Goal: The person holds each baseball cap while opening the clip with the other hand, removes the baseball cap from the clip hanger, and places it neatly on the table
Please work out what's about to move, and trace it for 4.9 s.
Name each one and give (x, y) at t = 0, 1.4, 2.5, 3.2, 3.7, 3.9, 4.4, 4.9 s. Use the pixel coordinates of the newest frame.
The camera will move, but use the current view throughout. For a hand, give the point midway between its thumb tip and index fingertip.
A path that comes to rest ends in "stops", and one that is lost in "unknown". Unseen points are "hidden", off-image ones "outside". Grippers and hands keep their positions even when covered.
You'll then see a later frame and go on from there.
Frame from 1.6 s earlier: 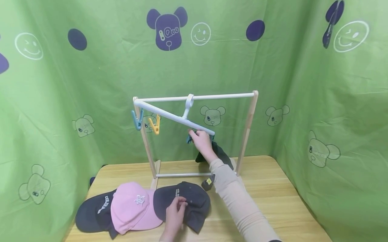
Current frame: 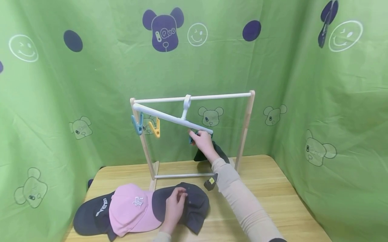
white clip hanger: (179, 120) (177, 119) (177, 119) (177, 119) (176, 119) (176, 120) (174, 121) (171, 121)
dark green baseball cap: (216, 153) (216, 153) (216, 153) (210, 154) (209, 155) (209, 155) (207, 156) (206, 159)
left hand: (195, 190) (198, 177) (201, 172) (205, 171) (206, 171) (207, 171) (209, 169) (211, 167)
right hand: (200, 136) (202, 137) (222, 137) stops

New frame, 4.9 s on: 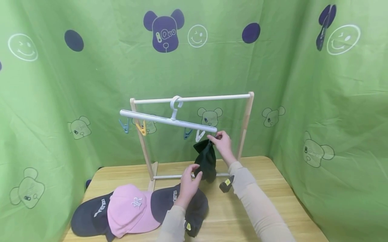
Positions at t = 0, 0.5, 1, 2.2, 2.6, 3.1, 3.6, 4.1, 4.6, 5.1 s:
white clip hanger: (170, 122) (168, 122) (168, 122) (169, 122) (175, 122) (182, 122) stops
dark green baseball cap: (206, 159) (206, 162) (207, 163) (207, 168) (212, 169) (217, 169) stops
left hand: (210, 168) (213, 165) (212, 164) (212, 166) (217, 167) (222, 167) (223, 167) (222, 165) stops
right hand: (221, 135) (219, 137) (219, 138) (220, 142) (226, 142) (232, 142) (233, 141) stops

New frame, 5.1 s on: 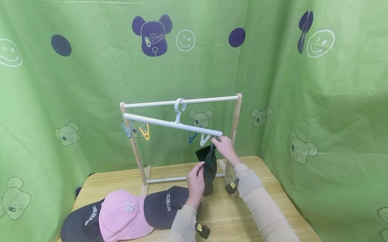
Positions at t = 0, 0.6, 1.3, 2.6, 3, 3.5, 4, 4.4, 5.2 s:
dark green baseball cap: (209, 169) (208, 175) (209, 178) (202, 190) (201, 194) (201, 196) (204, 198) (205, 200) (205, 202)
left hand: (213, 163) (213, 164) (213, 166) (203, 178) (199, 179) (197, 182) (198, 188) (198, 190) (196, 198)

